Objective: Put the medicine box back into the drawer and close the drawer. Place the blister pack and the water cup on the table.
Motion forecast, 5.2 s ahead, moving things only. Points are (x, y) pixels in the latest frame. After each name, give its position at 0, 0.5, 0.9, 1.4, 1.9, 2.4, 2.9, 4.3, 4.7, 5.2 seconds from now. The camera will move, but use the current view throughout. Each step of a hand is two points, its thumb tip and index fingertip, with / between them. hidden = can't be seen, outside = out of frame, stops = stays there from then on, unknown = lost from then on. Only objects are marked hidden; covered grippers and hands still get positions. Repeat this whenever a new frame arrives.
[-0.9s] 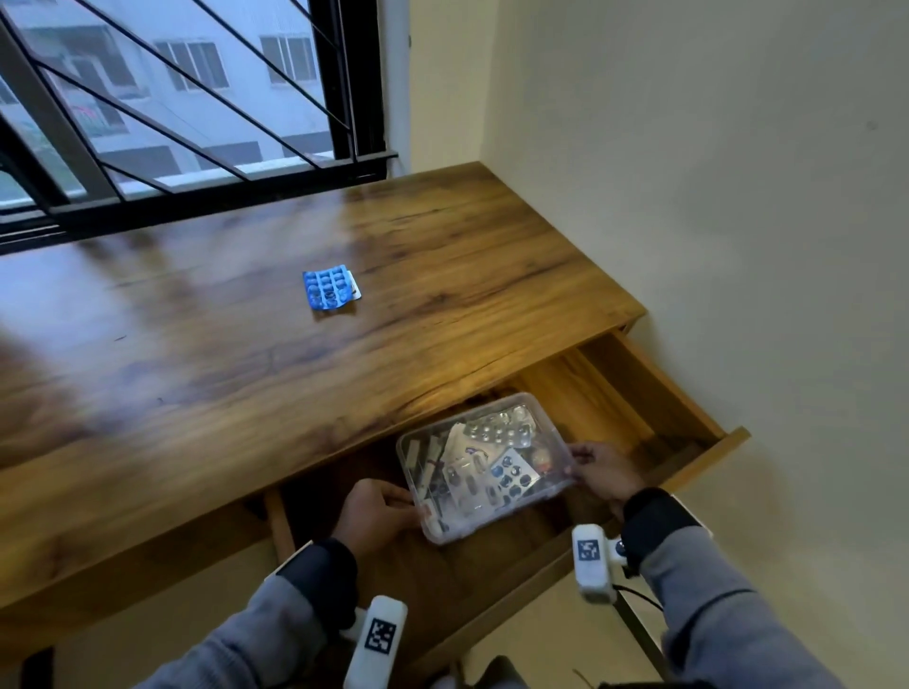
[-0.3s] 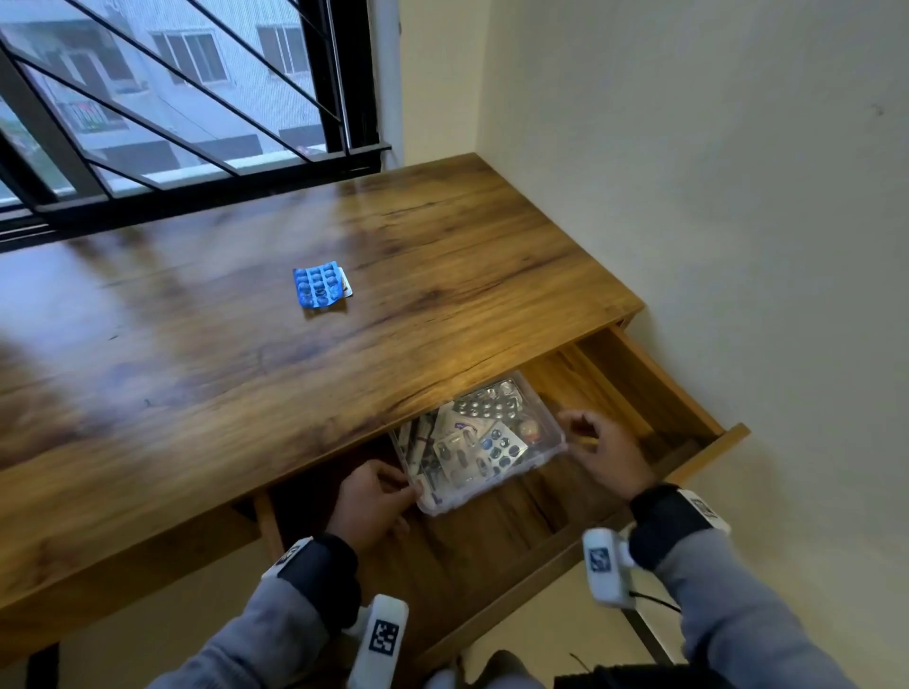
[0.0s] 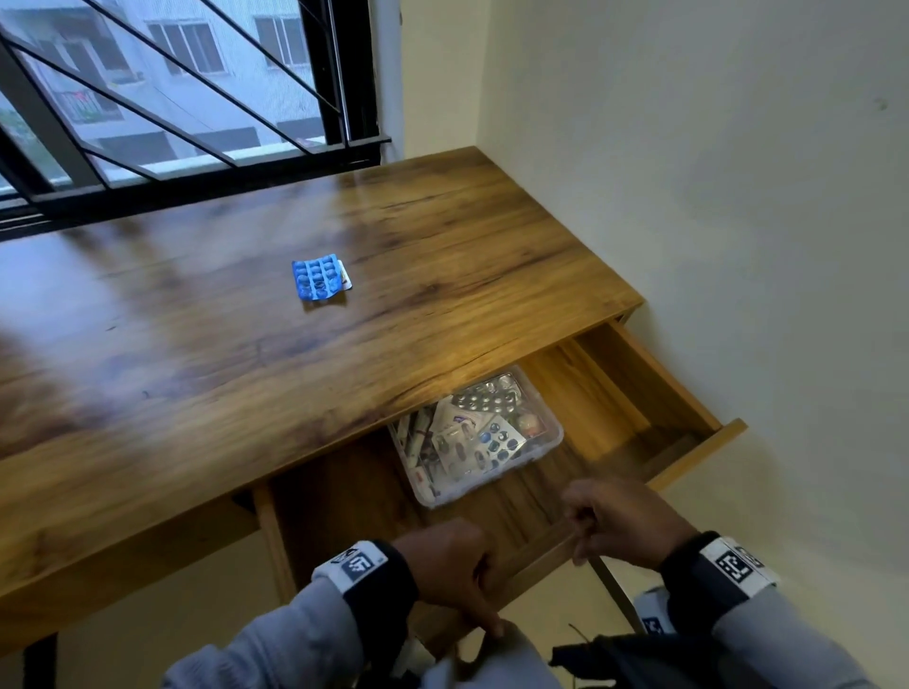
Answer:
wooden drawer: (525, 494) (481, 435) (403, 427) hidden hidden hidden hidden hidden hidden hidden
blue blister pack: (318, 278) (318, 278) (318, 278) (322, 279) (199, 302) (167, 320) (172, 324) (202, 312) stops
yellow pill blister pack: (345, 277) (345, 277) (345, 277) (345, 277) (345, 277) (345, 277) (282, 285) (201, 294) stops
left hand: (498, 620)/(482, 584) (438, 525)/(431, 497) (349, 471)/(357, 433) (176, 375)/(181, 363) (108, 340)/(107, 325) (142, 348)/(117, 293) (137, 345)/(110, 290) outside outside outside
right hand: (573, 560)/(581, 537) (522, 486)/(543, 475) (406, 382)/(427, 381) (302, 284)/(332, 264) (187, 294)/(195, 272) (202, 286)/(215, 277) (238, 295)/(286, 257) outside outside outside

